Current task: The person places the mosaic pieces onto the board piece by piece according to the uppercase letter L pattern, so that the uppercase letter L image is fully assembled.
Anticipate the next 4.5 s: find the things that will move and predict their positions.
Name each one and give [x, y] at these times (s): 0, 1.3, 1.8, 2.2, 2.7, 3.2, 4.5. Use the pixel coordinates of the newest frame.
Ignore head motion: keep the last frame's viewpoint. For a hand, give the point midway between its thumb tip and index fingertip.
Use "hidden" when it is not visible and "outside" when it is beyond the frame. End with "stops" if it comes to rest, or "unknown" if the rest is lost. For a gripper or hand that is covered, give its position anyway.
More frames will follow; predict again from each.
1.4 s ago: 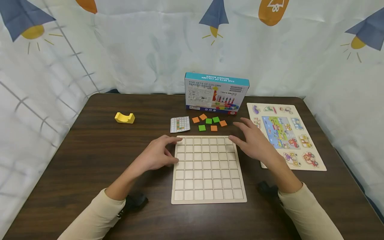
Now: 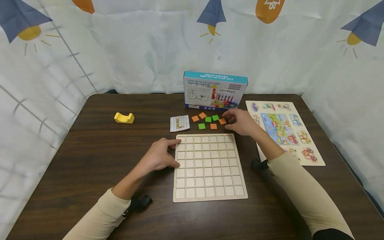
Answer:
orange square mosaic tile: [223, 121] [222, 122] [217, 128] [213, 133] [204, 138] [199, 143] [198, 146]
right hand: [219, 122] [218, 122] [213, 129] [208, 134] [198, 140] [193, 147] [193, 148]

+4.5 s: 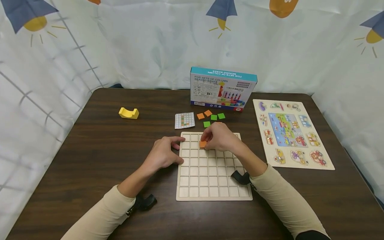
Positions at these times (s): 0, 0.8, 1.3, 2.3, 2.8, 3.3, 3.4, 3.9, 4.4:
right hand: [198, 147] [197, 147] [202, 139] [203, 125] [202, 126] [202, 126] stops

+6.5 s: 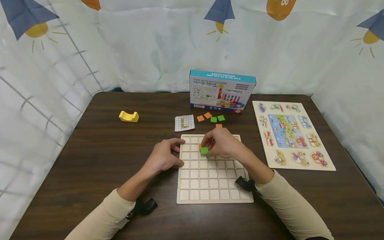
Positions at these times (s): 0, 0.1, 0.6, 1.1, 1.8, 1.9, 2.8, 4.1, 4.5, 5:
right hand: [200, 153] [200, 154] [198, 157] [198, 157] [200, 154] [200, 153] [210, 135] [214, 126] [214, 128] [214, 129]

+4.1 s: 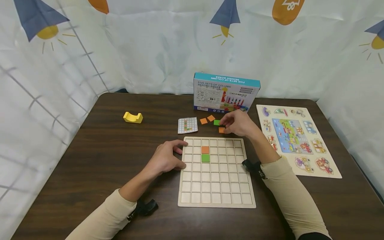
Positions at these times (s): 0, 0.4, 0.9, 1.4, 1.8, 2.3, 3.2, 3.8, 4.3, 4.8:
orange square mosaic tile: [221, 130] [222, 130] [222, 130] [222, 131] [222, 131] [222, 131] [222, 130] [220, 135] [217, 140] [216, 146]
right hand: [217, 129] [217, 130] [217, 132] [218, 132] [218, 132] [218, 132] [218, 131] [215, 136] [213, 142] [211, 148]

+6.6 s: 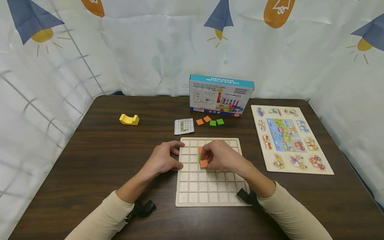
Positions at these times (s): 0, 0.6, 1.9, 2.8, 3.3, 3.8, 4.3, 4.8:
right hand: [199, 167] [198, 170] [198, 167] [211, 136] [216, 126] stops

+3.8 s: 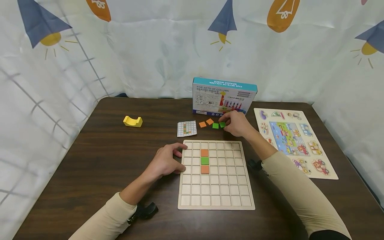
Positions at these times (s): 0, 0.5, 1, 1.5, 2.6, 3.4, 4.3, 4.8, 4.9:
green square mosaic tile: [223, 125] [223, 125] [222, 125] [223, 126] [223, 127] [220, 132] [217, 139] [215, 144] [215, 145]
right hand: [217, 126] [217, 126] [218, 127] [219, 126] [218, 128] [216, 133] [213, 141] [210, 146] [210, 147]

